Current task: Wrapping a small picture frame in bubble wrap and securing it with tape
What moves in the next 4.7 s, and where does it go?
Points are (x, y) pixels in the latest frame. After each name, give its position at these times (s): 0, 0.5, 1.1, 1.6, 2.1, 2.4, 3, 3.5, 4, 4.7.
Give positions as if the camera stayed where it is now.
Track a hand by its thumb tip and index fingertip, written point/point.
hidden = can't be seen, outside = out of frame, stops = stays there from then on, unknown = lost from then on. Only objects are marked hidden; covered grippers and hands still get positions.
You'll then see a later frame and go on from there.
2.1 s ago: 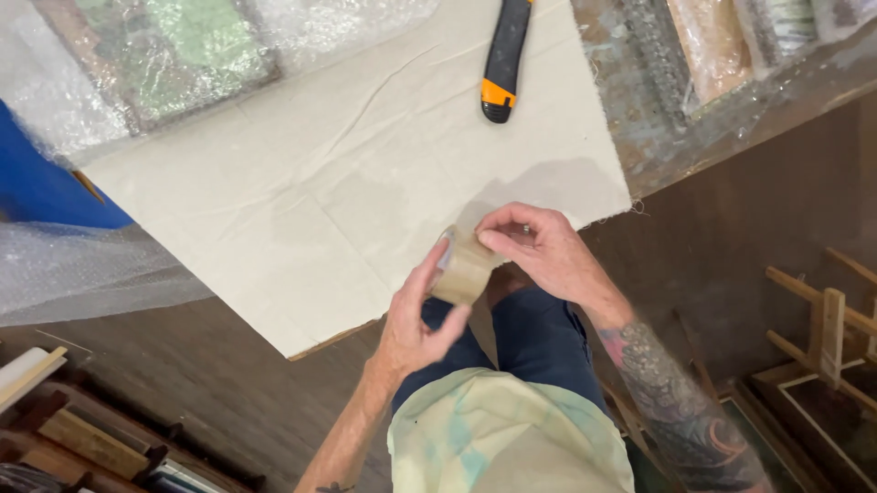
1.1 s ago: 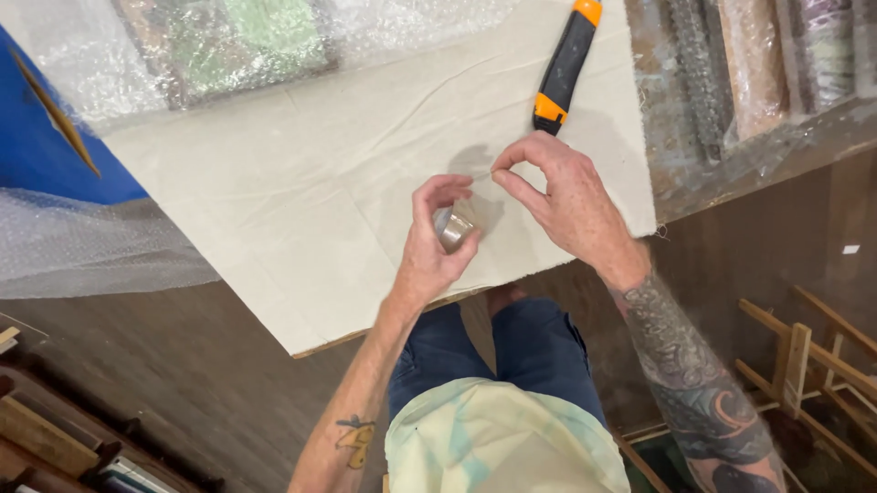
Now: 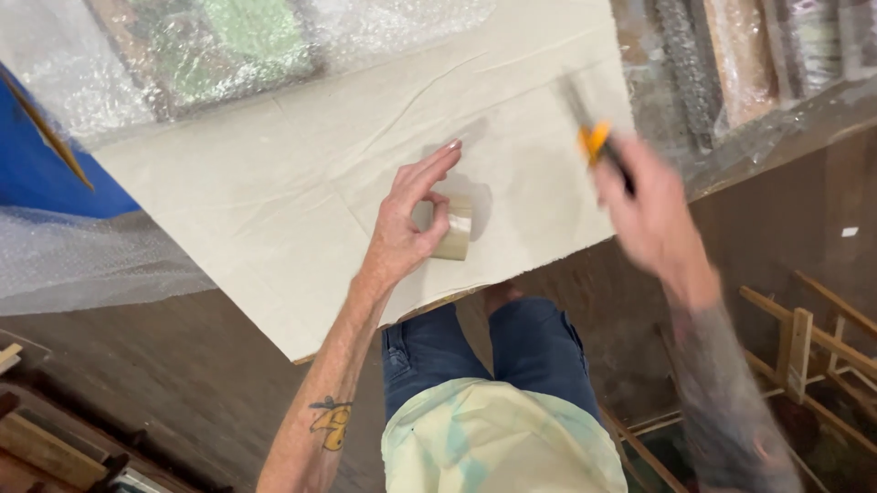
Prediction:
roll of clear packing tape: (451, 227) (454, 225) (455, 227) (459, 223) (461, 213) (469, 184) (460, 182) stops
black and orange utility knife: (606, 153) (517, 217) (568, 207) (540, 197) (538, 192) (534, 175) (526, 169) stops
small green picture frame in bubble wrap: (212, 47) (212, 47) (212, 47) (212, 47) (212, 47) (212, 47) (212, 47) (219, 12) (241, 21) (200, 16)
strip of clear tape: hidden hidden (459, 158) (485, 132) (486, 106) (455, 95) (218, 31) outside outside outside
left hand: (445, 205)/(461, 151) (440, 200)/(467, 145) (437, 203)/(460, 145) (467, 190)/(492, 130) (491, 174)/(495, 107) (480, 160)/(457, 97) (244, 103)/(183, 30) outside (179, 11)/outside outside
right hand: (601, 172)/(592, 151) (516, 237)/(504, 203) (564, 223)/(557, 193) (541, 199)/(523, 178) (539, 195)/(522, 173) (532, 184)/(526, 149) (231, 38)/(235, 17) outside outside outside

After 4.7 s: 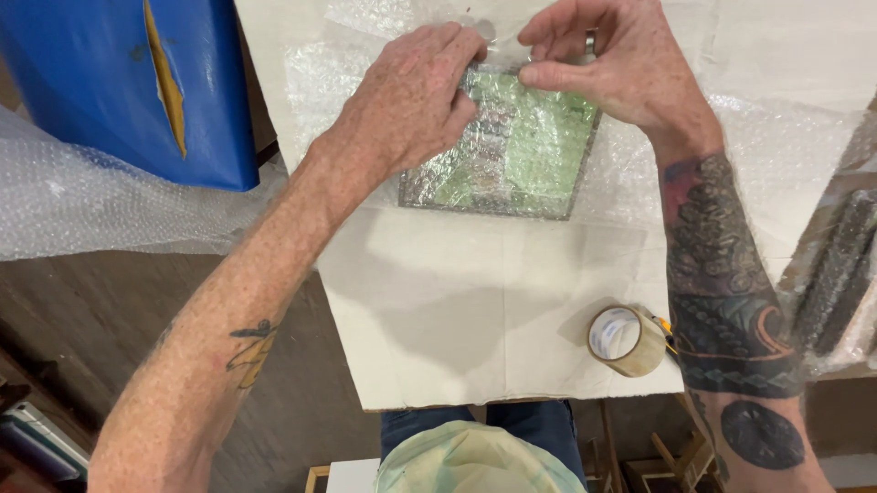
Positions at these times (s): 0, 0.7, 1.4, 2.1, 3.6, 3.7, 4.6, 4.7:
small green picture frame in bubble wrap: (499, 142) (499, 142) (497, 141) (498, 144) (520, 193) (520, 194) (503, 192) (512, 193)
left hand: (458, 94)/(473, 71) (497, 113)/(475, 68) (473, 107)/(478, 43) (463, 117)/(479, 52) (461, 202)/(499, 173) (460, 204)/(497, 174) (461, 218)/(474, 178) (491, 220)/(522, 155)
right hand: (513, 79)/(524, 44) (508, 75)/(523, 38) (505, 80)/(528, 41) (508, 71)/(527, 54) (510, 169)/(509, 182) (510, 173)/(509, 185) (538, 236)/(528, 192) (531, 226)/(529, 161)

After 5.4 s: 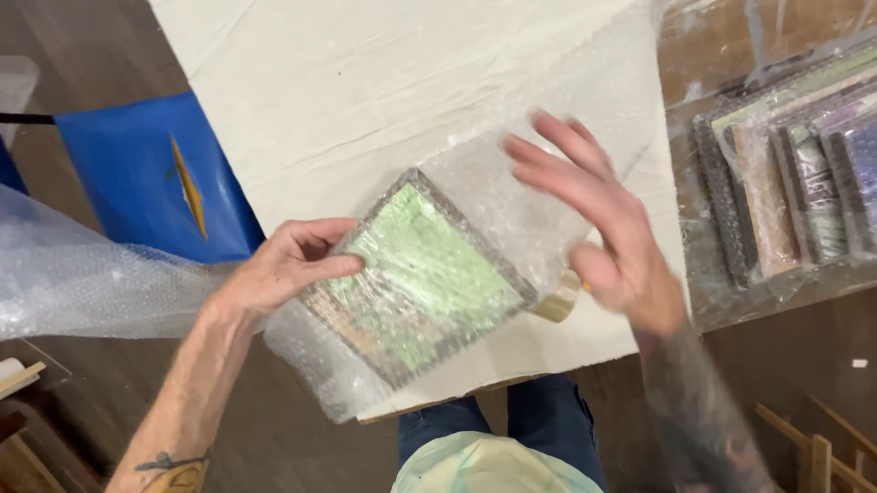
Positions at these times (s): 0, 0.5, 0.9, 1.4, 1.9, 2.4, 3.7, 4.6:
small green picture frame in bubble wrap: (415, 278) (452, 254) (410, 271) (429, 243) (404, 187) (409, 184) (418, 195) (427, 203)
left hand: (360, 270)/(372, 228) (389, 236)/(391, 196) (421, 223)/(438, 221) (433, 207)/(457, 191) (378, 214)/(396, 200) (377, 204)/(359, 197) (436, 270)/(434, 222) (425, 272)/(449, 245)
right hand: (578, 265)/(507, 180) (494, 210)/(447, 181) (444, 277)/(468, 185) (428, 299)/(458, 210) (413, 252)/(416, 186) (442, 260)/(418, 230) (442, 273)/(418, 234) (468, 306)/(442, 279)

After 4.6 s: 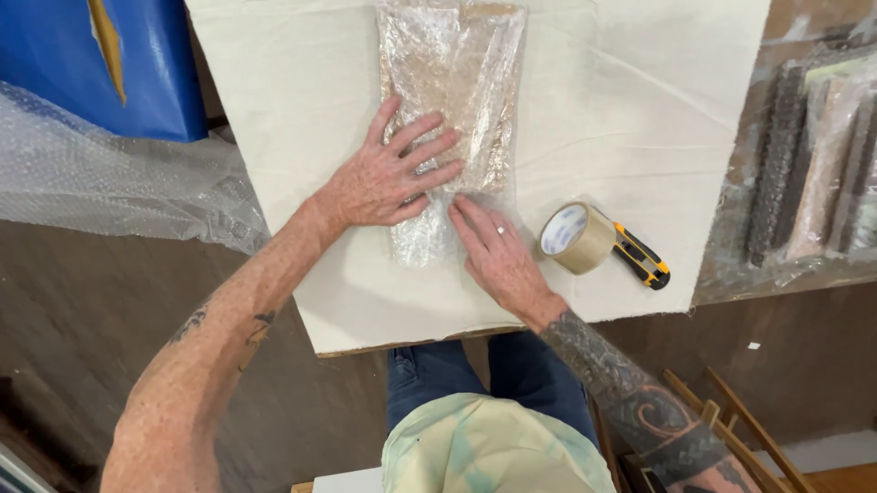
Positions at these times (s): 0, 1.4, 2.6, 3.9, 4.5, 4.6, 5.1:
small green picture frame in bubble wrap: (449, 107) (448, 98) (447, 87) stops
left hand: (430, 195)/(470, 166) (425, 195)/(444, 164) (421, 168)/(437, 142) (409, 139)/(424, 130) (434, 181)/(425, 132) (421, 181)/(418, 138) (407, 146)/(410, 143)
right hand: (469, 245)/(449, 208) (469, 227)/(465, 217) (471, 173)/(473, 160) (467, 157)/(468, 141) (461, 150)/(468, 139) stops

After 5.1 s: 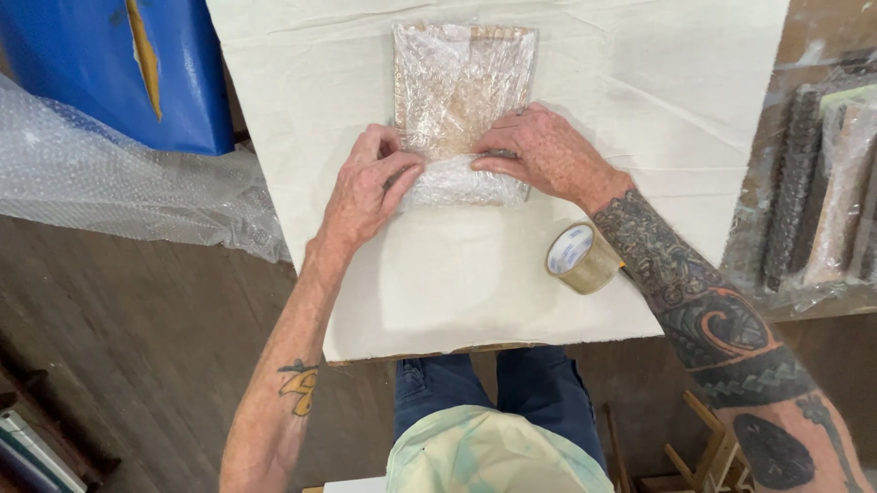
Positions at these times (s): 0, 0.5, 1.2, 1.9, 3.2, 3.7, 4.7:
roll of clear packing tape: (582, 257) (582, 257) (582, 257) (582, 257) (581, 280) (585, 289) (604, 320)
black and orange utility knife: hidden hidden hidden (662, 269) (737, 313) (737, 345) (787, 322)
small green picture frame in bubble wrap: (462, 112) (467, 113) (462, 108) (465, 113) (466, 147) stops
left hand: (421, 168)/(424, 165) (478, 193)/(478, 173) (482, 166)/(469, 168) (497, 177)/(480, 177) (599, 273)/(605, 249) (601, 285)/(606, 262) (619, 325)/(619, 277)
right hand: (472, 165)/(479, 159) (474, 162)/(485, 161) (482, 153)/(498, 144) (628, 285)/(652, 241) (670, 303)/(672, 284) (679, 289)/(693, 263) (694, 270)/(734, 264)

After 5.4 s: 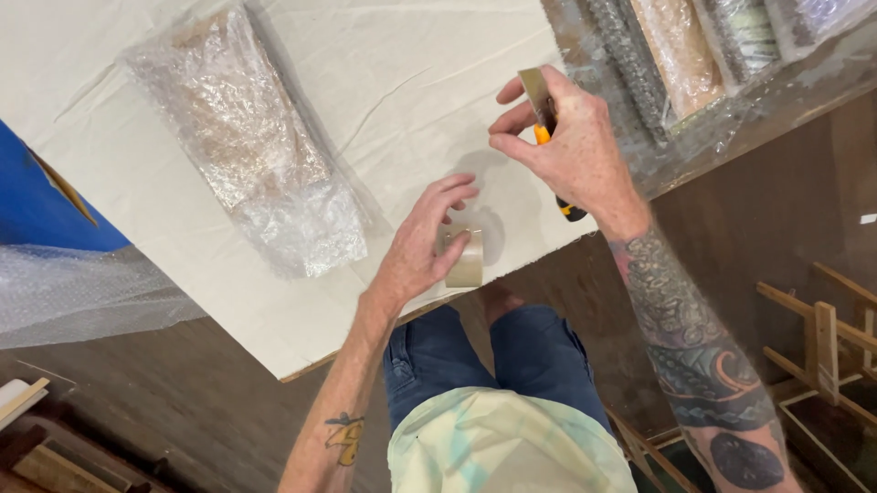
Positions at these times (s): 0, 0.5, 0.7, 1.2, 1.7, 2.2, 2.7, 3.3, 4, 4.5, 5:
black and orange utility knife: (552, 151) (639, 262) (558, 236) (507, 226) (575, 200) (552, 149) (564, 165) stops
strip of clear tape: hidden hidden hidden hidden (464, 165) (450, 141) (424, 140) (413, 151) (440, 175) (430, 181) (436, 170)
left hand: (464, 236)/(473, 191) (451, 224)/(466, 177) (449, 223)/(468, 174) (452, 221)/(476, 174) (458, 225)/(470, 170) (458, 222)/(454, 161) (445, 226)/(424, 157) (474, 254)/(413, 164) (471, 235)/(445, 196) (463, 231)/(444, 187) (461, 230)/(445, 180)
right hand: (490, 140)/(503, 105) (588, 258)/(601, 206) (556, 256)/(549, 227) (530, 238)/(505, 213) (560, 217)/(567, 192) (535, 182)/(531, 145) (469, 228)/(482, 216) (477, 233)/(475, 227) (470, 229)/(469, 214) (473, 219)/(473, 204) (473, 216)/(471, 208)

